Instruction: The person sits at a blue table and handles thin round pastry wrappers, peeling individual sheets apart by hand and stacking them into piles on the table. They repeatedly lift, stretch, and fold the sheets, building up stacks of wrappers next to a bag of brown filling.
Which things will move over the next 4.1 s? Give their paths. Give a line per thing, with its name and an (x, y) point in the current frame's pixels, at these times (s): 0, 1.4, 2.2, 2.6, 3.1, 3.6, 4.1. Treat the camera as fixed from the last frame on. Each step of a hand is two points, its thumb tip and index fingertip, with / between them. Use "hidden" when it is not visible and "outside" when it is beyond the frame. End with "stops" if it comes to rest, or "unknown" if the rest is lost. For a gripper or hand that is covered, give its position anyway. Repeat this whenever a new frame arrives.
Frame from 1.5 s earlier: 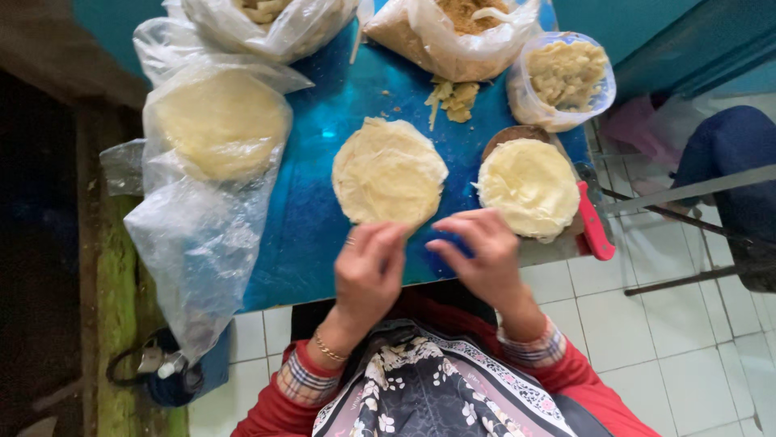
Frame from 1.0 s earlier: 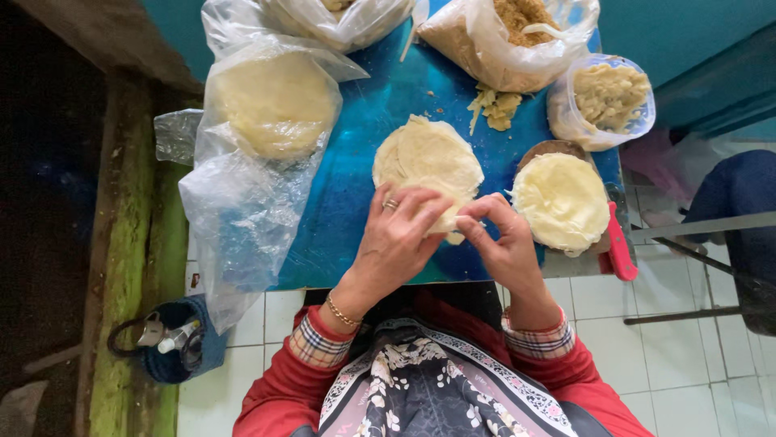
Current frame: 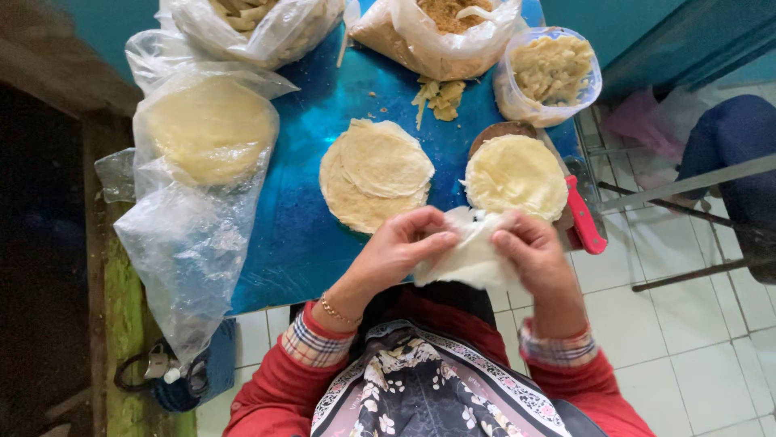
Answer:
thin round pastry wrapper: (470, 250) (514, 185) stops
thin round pastry wrapper: (384, 163) (384, 163) (387, 161) (434, 240) (406, 202) (418, 197) (415, 205)
thin round pastry wrapper: (384, 163) (384, 163) (388, 158) (436, 240) (408, 201) (420, 196) (418, 204)
left hand: (452, 237)/(456, 234) (471, 237)/(486, 220) (367, 208)/(367, 195) (408, 212)/(410, 192) (375, 207)/(385, 180) (393, 233)/(386, 196) (410, 245)/(384, 184)
right hand: (495, 235)/(488, 225) (562, 228)/(547, 208) (424, 172)/(424, 168) (465, 192)/(453, 194) (450, 191)/(449, 177) (468, 190)/(474, 173) (463, 194)/(471, 180)

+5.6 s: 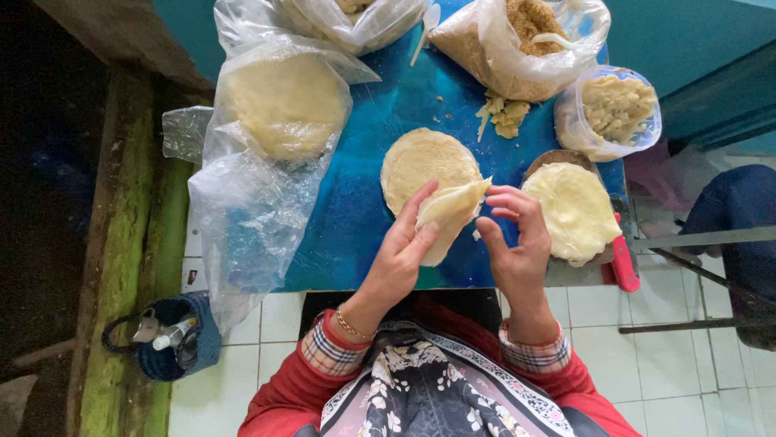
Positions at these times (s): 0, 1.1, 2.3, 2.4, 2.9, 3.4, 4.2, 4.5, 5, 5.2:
thin round pastry wrapper: (447, 217) (438, 229) (454, 223) (455, 228) (458, 229) (450, 240) (383, 217) (368, 215) (437, 237) (439, 243)
thin round pastry wrapper: (450, 216) (443, 226) (460, 220) (460, 227) (463, 228) (463, 238) (487, 216) (506, 169) (440, 174) (440, 174)
left hand: (434, 224)/(435, 182) (415, 222)/(428, 213) (441, 227)/(445, 218) (433, 223)/(440, 215) (426, 221)/(428, 212) (451, 226)/(446, 226) (352, 190)/(356, 192) (353, 187)/(368, 185) (437, 259)/(438, 242) (430, 267)/(432, 250)
right hand: (479, 219)/(495, 202) (475, 227)/(467, 226) (471, 218)/(471, 204) (487, 207)/(481, 202) (504, 215)/(494, 218) (469, 224)/(474, 222) (522, 192)/(526, 188) (466, 190)/(474, 171) (467, 216)/(464, 216) (473, 213)/(469, 213)

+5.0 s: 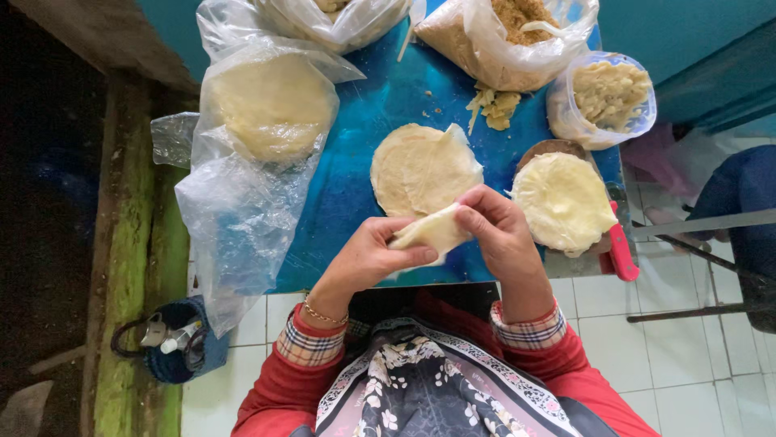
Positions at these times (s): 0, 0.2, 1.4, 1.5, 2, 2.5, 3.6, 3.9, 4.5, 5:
thin round pastry wrapper: (433, 233) (436, 239) (438, 240) (432, 245) (439, 256) (440, 258) (438, 256) (436, 255) (541, 235) (562, 201)
left hand: (433, 255)/(434, 238) (426, 264)/(428, 246) (400, 228)/(408, 222) (404, 225)/(412, 219) (439, 247)/(430, 221) (437, 248)/(433, 212) (438, 247)/(439, 240) (436, 236)/(437, 236) (497, 241)/(496, 234) (522, 212)/(528, 210)
right hand: (462, 211)/(459, 211) (468, 207)/(464, 207) (472, 237)/(475, 227) (469, 241)/(468, 230) (459, 233)/(460, 230) (450, 238)/(453, 233) (454, 236)/(457, 232) (447, 248)/(452, 240) (562, 232)/(566, 231) (563, 229)/(569, 225)

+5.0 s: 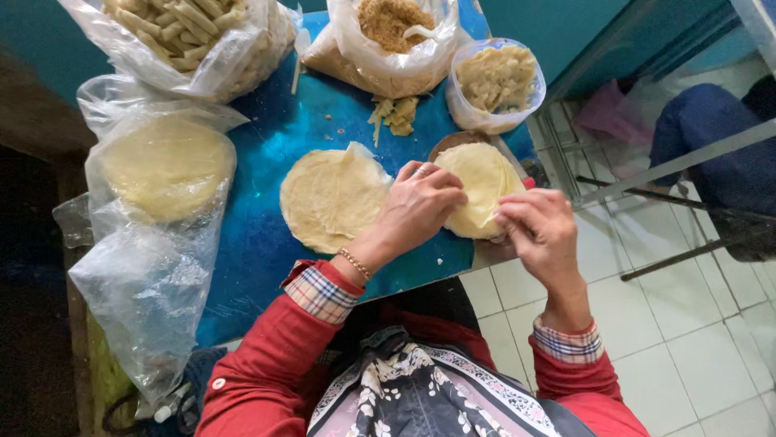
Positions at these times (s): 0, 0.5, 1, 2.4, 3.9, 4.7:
thin round pastry wrapper: (480, 189) (478, 188) (482, 187) (476, 192) (405, 206) (405, 206)
thin round pastry wrapper: (339, 195) (339, 195) (339, 195) (339, 195) (333, 195) (386, 242)
left hand: (457, 206)/(462, 203) (451, 227)/(455, 219) (475, 204)/(479, 189) (493, 215)/(490, 161) (366, 204)/(359, 203) (380, 225)/(389, 222)
right hand: (500, 213)/(503, 209) (513, 228)/(516, 220) (502, 175)/(509, 170) (512, 168)/(512, 161) (376, 215)/(373, 198) (428, 207)/(433, 197)

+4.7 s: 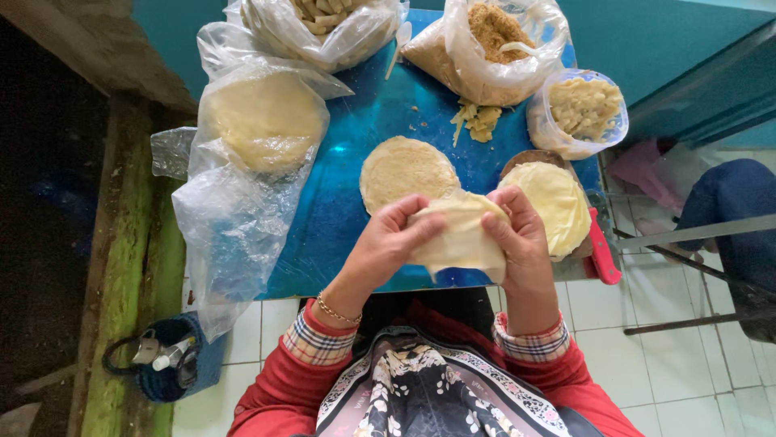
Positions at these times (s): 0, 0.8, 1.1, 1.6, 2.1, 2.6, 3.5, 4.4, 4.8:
thin round pastry wrapper: (458, 235) (487, 241) (493, 234) (498, 238) (498, 239) (469, 263) (461, 244) (531, 225) (528, 206)
left hand: (439, 221)/(446, 220) (458, 275)/(469, 242) (448, 264)/(441, 258) (446, 269)/(442, 257) (444, 273)/(430, 259) (461, 252)/(469, 237) (466, 237)/(469, 232) (510, 212)/(507, 205) (512, 190)/(508, 166)
right hand: (488, 214)/(494, 205) (522, 206)/(524, 194) (539, 199)/(536, 192) (545, 201)/(540, 194) (540, 202)/(540, 192) (493, 243)/(486, 236) (489, 239)/(499, 234) (565, 224)/(567, 229) (564, 183)/(573, 188)

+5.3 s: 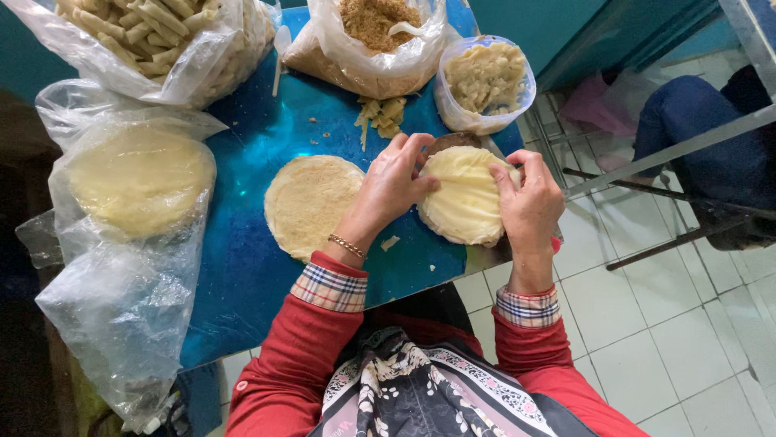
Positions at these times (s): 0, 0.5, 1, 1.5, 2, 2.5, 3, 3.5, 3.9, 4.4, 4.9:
stack of beige pastry wrappers: (315, 206) (315, 206) (315, 206) (323, 208) (341, 217) (343, 233) (346, 237) (350, 237) (351, 236) (346, 243) (356, 246)
left hand: (435, 186)/(431, 149) (445, 202)/(454, 179) (332, 254)/(311, 222) (322, 239)/(302, 213) (336, 238)/(333, 221) (345, 249)/(342, 237) (361, 258)/(358, 247) (363, 262)/(358, 252) (363, 265)/(358, 254) (356, 254)/(332, 243) (372, 271)/(355, 254)
right hand: (493, 167)/(514, 160) (503, 169)/(510, 165) (381, 244)/(379, 228) (359, 237)/(361, 227) (352, 247)/(365, 226) (359, 250)/(369, 238) (367, 253)/(379, 238) (375, 250)/(380, 241) (368, 263)/(383, 245) (372, 250)/(380, 240) (392, 249)/(399, 245)

